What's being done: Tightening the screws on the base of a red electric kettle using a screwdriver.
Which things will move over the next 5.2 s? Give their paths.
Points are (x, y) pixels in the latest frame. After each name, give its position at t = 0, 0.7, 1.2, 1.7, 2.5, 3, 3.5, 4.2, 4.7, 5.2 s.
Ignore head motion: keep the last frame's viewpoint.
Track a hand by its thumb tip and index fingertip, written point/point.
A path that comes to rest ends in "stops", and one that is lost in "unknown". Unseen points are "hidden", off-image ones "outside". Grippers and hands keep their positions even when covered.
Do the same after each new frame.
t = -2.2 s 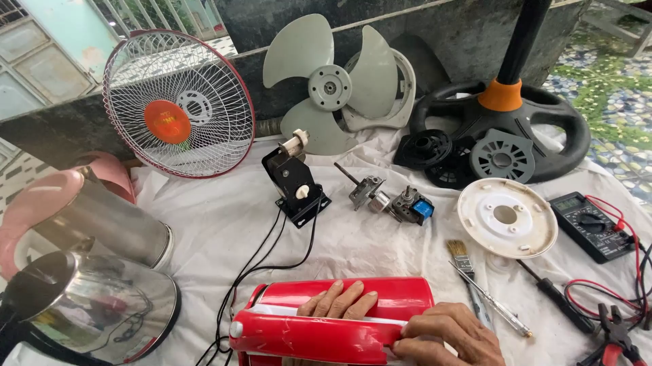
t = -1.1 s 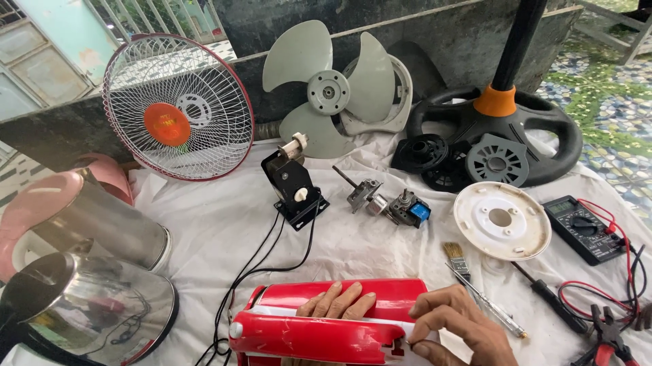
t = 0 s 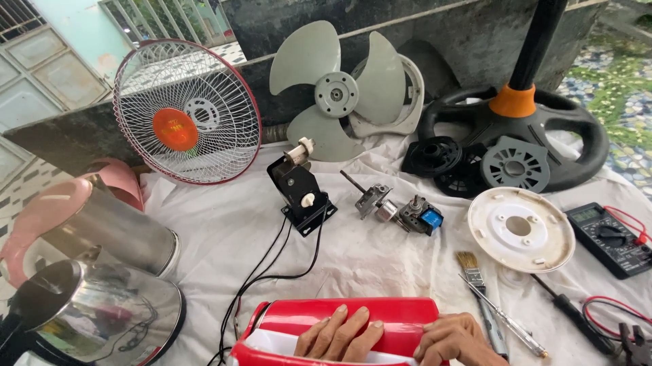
red electric kettle: (339, 337) (346, 342) (348, 338) (352, 334) (343, 342) (342, 340) stops
clear screwdriver with brass cap: (507, 319) (507, 319) (507, 319) (508, 307) (511, 284) (477, 348) (426, 346) (425, 349) (428, 354) outside
left hand: (389, 346)/(376, 323) outside/(378, 331) outside/(383, 306) outside/(385, 302) outside/(385, 300) outside/(388, 303) (463, 327)/(458, 280) (332, 363)/(312, 318) (319, 357)/(318, 319) (316, 340)/(321, 297)
right hand: outside/(423, 364) (500, 298)/(497, 305) (524, 309)/(523, 305) (524, 315)/(535, 316) (519, 298)/(530, 253) (470, 363)/(479, 340) outside/(419, 343) outside/(420, 342) (399, 365)/(424, 341) outside/(413, 355)

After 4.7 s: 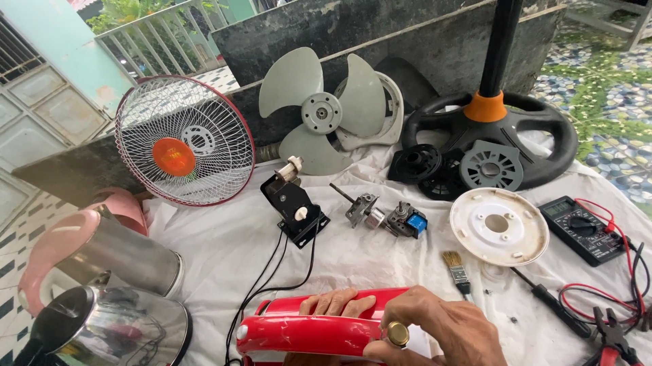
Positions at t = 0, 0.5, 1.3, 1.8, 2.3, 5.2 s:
clear screwdriver with brass cap: (395, 333) (386, 346) (383, 348) (374, 346) hidden hidden
left hand: (311, 352)/(308, 317) (307, 336)/(310, 298) (301, 330)/(309, 296) (316, 355)/(303, 314) (377, 326)/(372, 299) (301, 363)/(303, 322)
right hand: (367, 343)/(387, 321) (359, 358)/(376, 332) (355, 362)/(372, 340) (349, 354)/(368, 334) (409, 319)/(412, 316) (368, 346)/(375, 335)

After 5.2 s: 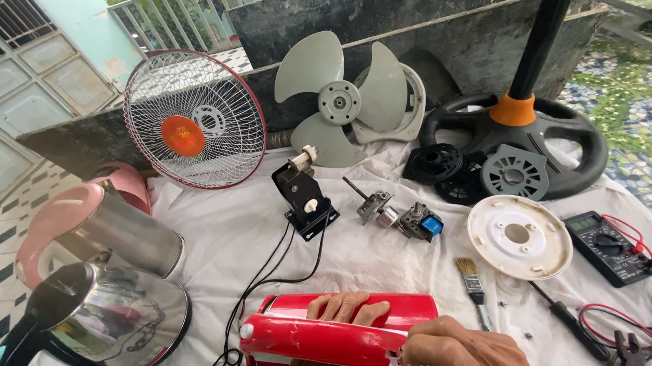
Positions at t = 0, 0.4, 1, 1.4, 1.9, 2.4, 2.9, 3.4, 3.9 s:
red electric kettle: (339, 334) (340, 336) (343, 365) (337, 365) stops
left hand: (308, 365)/(314, 323) (391, 333)/(385, 303) outside/(383, 321) (386, 361)/(378, 327) (387, 364)/(379, 326) outside/(378, 325) outside/(378, 325) outside/(378, 325) outside/(377, 324)
right hand: (393, 363)/(400, 351) (392, 364)/(399, 355) outside outside outside outside outside outside outside

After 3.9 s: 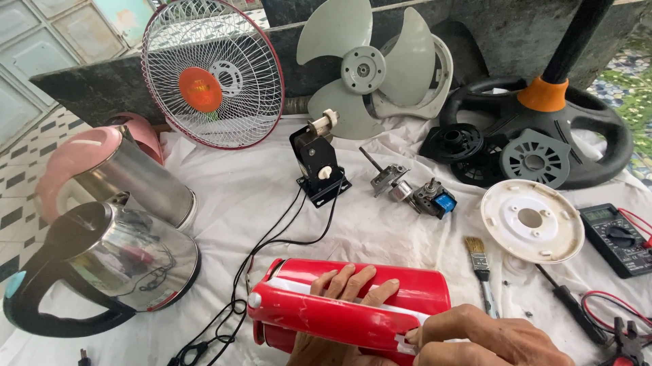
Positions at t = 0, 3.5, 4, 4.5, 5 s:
red electric kettle: (347, 312) (358, 298) (351, 298) (350, 296) (344, 297)
clear screwdriver with brass cap: hidden (434, 308) (447, 298) (441, 295) (426, 299)
left hand: (408, 338)/(391, 282) (325, 258)/(335, 271) (328, 264)/(331, 263) (404, 315)/(374, 280) (331, 291)/(318, 281)
right hand: outside/(407, 358) (416, 307)/(422, 298) (440, 309)/(429, 277) (415, 306)/(435, 280) (398, 314)/(418, 278)

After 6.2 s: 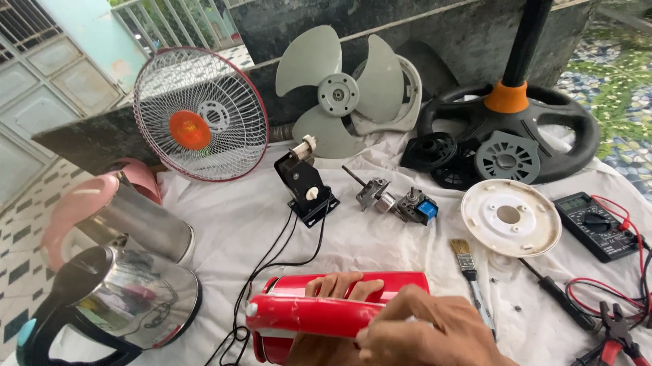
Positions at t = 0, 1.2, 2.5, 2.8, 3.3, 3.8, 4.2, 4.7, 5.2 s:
red electric kettle: (338, 317) (346, 299) (342, 294) stops
clear screwdriver with brass cap: hidden (384, 287) (387, 299) (391, 298) (397, 296) (395, 303) (394, 308) (392, 315) (391, 305)
left hand: (374, 310)/(371, 287) (398, 333)/(374, 272) (392, 325)/(375, 276) (385, 320)/(376, 271) (381, 313)/(364, 266) (390, 303)/(375, 264) (389, 306)/(375, 275) (392, 316)/(376, 269) (390, 312)/(376, 269)
right hand: (362, 358)/(363, 344) (381, 307)/(384, 277) (379, 310)/(372, 286) (399, 308)/(395, 280) (388, 308)/(384, 282) (387, 325)/(388, 299) (389, 324)/(386, 302) (379, 323)/(381, 301) (368, 317)/(390, 285)

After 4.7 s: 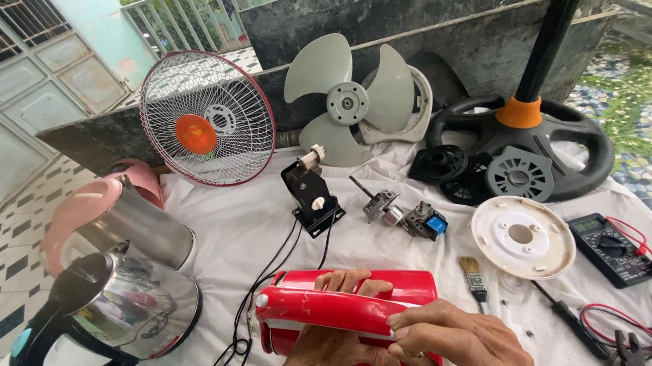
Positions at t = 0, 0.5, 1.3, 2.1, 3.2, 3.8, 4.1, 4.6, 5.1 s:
clear screwdriver with brass cap: (414, 352) (409, 336) (404, 325) hidden hidden hidden hidden hidden hidden
left hand: (404, 342)/(387, 289) (403, 338)/(388, 289) (406, 356)/(391, 298) (404, 355)/(388, 289) (404, 358)/(387, 289) (403, 360)/(385, 286) (400, 336)/(387, 291) (409, 352)/(384, 300) (410, 358)/(392, 292)
right hand: (399, 360)/(401, 335) (384, 347)/(409, 316) (384, 333)/(399, 306) (385, 331)/(404, 313) (415, 340)/(396, 321) (401, 336)/(399, 306) (385, 338)/(402, 311) (399, 341)/(387, 323) (420, 347)/(408, 324)

